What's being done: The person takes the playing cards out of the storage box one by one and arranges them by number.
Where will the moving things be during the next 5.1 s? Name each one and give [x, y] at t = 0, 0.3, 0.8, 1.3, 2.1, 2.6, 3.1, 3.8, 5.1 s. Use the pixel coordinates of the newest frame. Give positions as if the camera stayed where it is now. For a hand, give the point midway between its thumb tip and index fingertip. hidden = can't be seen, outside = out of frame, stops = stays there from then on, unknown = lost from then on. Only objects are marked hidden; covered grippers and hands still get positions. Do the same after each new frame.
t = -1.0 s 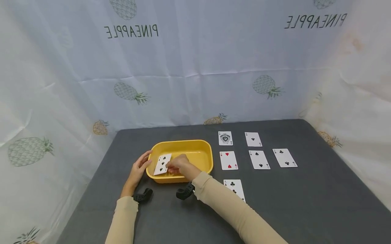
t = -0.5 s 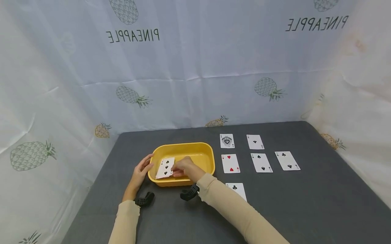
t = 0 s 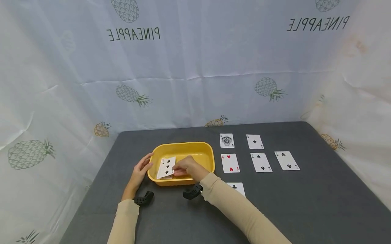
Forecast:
three of spades card: [167, 167] [170, 165] [178, 162] [185, 164] [206, 169] [229, 172] [253, 180] [271, 192] [278, 198]
right hand: [172, 170] [175, 169] [184, 166] [194, 167] [215, 170] [237, 173] [259, 179] [278, 191] [287, 198]

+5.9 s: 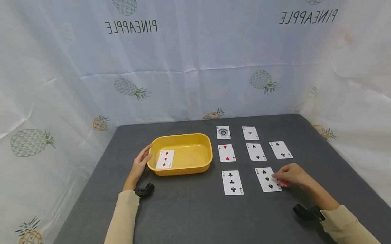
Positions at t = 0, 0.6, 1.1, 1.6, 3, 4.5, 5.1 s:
right hand: [277, 182] [230, 166] [204, 156] [184, 156] [172, 157] stops

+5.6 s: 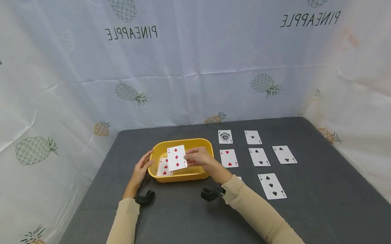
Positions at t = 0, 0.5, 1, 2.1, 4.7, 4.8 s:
three of diamonds card: [177, 157] [191, 156] [208, 156] [254, 157] [298, 182] [298, 182]
right hand: [183, 158] [198, 156] [216, 155] [263, 157] unknown

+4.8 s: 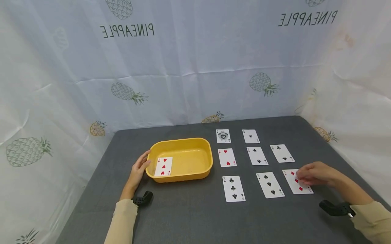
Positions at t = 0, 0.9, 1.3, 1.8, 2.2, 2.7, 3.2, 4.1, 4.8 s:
right hand: [298, 180] [241, 167] [217, 164] [194, 163] [184, 162] [173, 164] [171, 165] stops

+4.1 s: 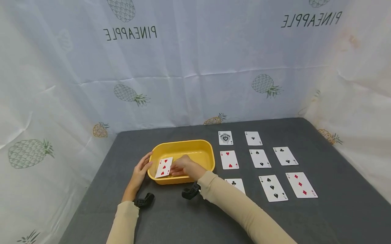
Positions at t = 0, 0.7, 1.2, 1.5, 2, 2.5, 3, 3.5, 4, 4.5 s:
three of hearts card: [164, 167] [164, 165] [168, 161] [173, 159] [179, 156] [191, 155] [206, 155] [223, 158] [249, 158] hidden
right hand: [169, 167] [170, 167] [174, 164] [179, 162] [186, 160] [199, 158] [214, 159] [232, 160] [258, 159] unknown

